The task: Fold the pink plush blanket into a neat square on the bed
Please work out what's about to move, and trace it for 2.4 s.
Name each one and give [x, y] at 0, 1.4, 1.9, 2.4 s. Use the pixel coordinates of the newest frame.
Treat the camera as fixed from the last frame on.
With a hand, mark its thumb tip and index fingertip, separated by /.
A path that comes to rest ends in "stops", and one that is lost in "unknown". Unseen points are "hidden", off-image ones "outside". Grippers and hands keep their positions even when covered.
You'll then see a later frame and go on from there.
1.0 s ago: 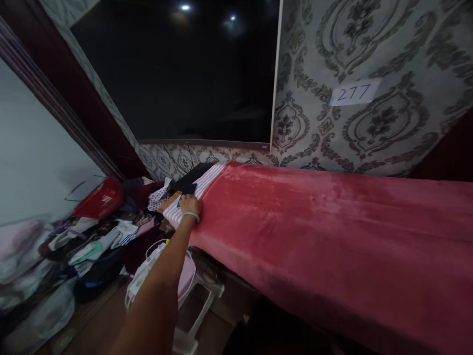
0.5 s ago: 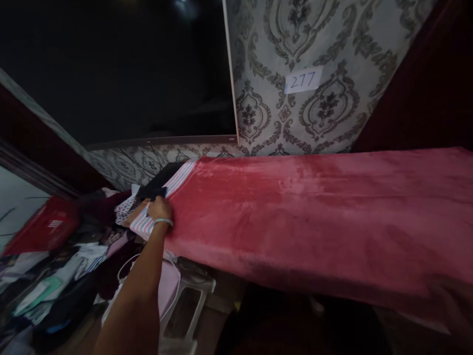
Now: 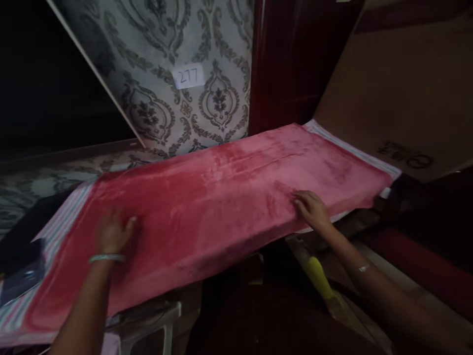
pink plush blanket: [225, 202] [218, 190] [225, 185] [240, 174]
right hand: [294, 199]/[290, 195] [386, 175]/[385, 174] [324, 160]/[326, 154] [334, 143]/[336, 141]

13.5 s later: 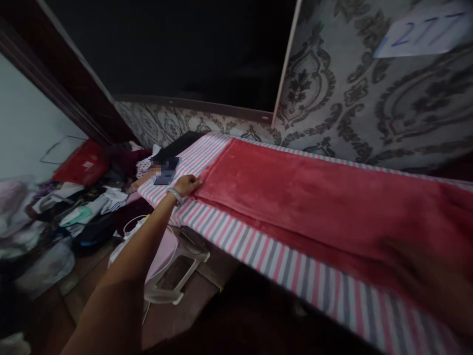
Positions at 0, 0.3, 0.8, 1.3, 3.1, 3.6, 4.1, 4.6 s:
pink plush blanket: [377, 217] [394, 225] [392, 227] [374, 224] [383, 233] [375, 230] [363, 220] [316, 215]

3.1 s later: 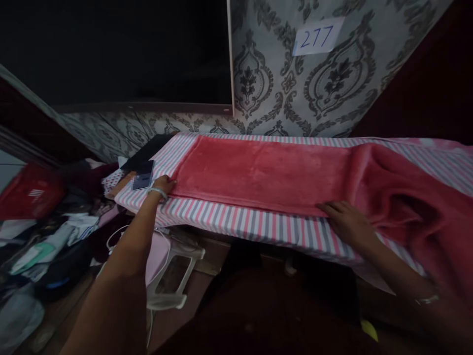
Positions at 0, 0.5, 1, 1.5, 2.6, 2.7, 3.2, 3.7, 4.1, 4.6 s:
pink plush blanket: [321, 179] [316, 178] [310, 176] [281, 184] [233, 187] [237, 187] [268, 183] [267, 171] [296, 169] [305, 166]
left hand: [177, 182]/[172, 184] [188, 172]/[181, 161] [193, 163]/[189, 158] [171, 180]/[170, 186] [158, 180]/[155, 183] [157, 179]/[153, 177] [197, 172]/[195, 163] [231, 156]/[228, 149] [277, 159]/[272, 151] [279, 157]/[272, 150]
right hand: [329, 215]/[313, 207] [292, 198]/[285, 186] [269, 183]/[262, 175] [226, 149]/[223, 140] [199, 145]/[202, 146] [198, 145]/[200, 143] [233, 161]/[226, 154] outside outside [402, 241]/[393, 232]

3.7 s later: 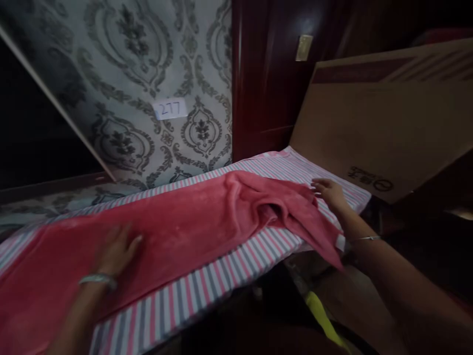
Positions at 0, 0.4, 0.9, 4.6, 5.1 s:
pink plush blanket: [181, 232] [209, 213] [213, 208] [207, 212] [204, 214]
left hand: [133, 234]/[128, 226] [191, 209]/[185, 202] [192, 207]/[185, 202] [188, 210]/[182, 204] [187, 212]/[182, 205]
right hand: [313, 185]/[311, 182] [316, 200]/[314, 203] [289, 235]/[283, 231] [285, 164]/[282, 164] [286, 165]/[283, 162]

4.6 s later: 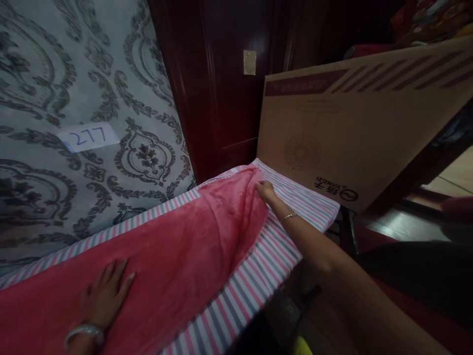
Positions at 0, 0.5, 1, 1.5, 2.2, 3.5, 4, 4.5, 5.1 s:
pink plush blanket: [152, 271] [148, 275] [153, 273] [157, 275] [156, 273] [157, 273] [152, 264] [159, 265] [165, 256]
left hand: [126, 272]/[123, 259] [127, 274]/[124, 260] [128, 273]/[125, 259] [147, 269]/[145, 264] [225, 248]/[226, 239] [139, 243]/[141, 240] [189, 292]/[198, 287] [189, 293]/[196, 282] [188, 295]/[193, 285]
right hand: [250, 186]/[247, 185] [251, 187]/[249, 182] [281, 175]/[279, 168] [307, 195]/[302, 191] [234, 184]/[228, 181] [259, 133]/[259, 125] unknown

